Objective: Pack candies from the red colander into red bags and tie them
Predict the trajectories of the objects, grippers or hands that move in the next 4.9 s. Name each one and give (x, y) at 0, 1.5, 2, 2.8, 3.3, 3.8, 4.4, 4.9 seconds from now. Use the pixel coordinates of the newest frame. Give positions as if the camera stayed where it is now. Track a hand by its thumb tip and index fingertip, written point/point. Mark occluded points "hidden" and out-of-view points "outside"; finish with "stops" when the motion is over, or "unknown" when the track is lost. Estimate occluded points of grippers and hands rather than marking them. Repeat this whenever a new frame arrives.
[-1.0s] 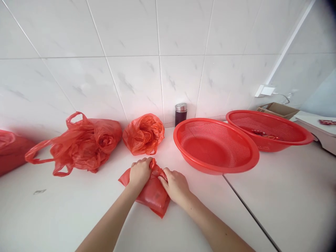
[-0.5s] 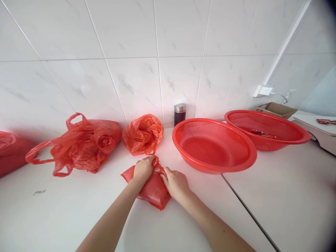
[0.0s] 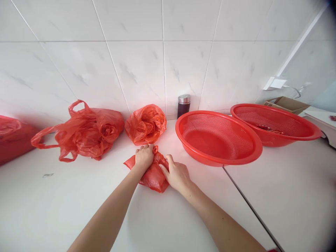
small filled red plastic bag: (152, 174) (114, 188) (86, 188) (28, 189) stops
empty crumpled red plastic bag: hidden hidden hidden (148, 135) (151, 137) (149, 153) (156, 184) (148, 154)
left hand: (155, 153)/(152, 148) (116, 171)/(109, 174) unknown
right hand: (162, 165)/(166, 161) (172, 155)/(171, 156) (164, 165)/(163, 163) (149, 141)/(150, 130) (159, 147)/(160, 147) (179, 163)/(175, 164) (180, 164)/(170, 166) (198, 153)/(197, 159)

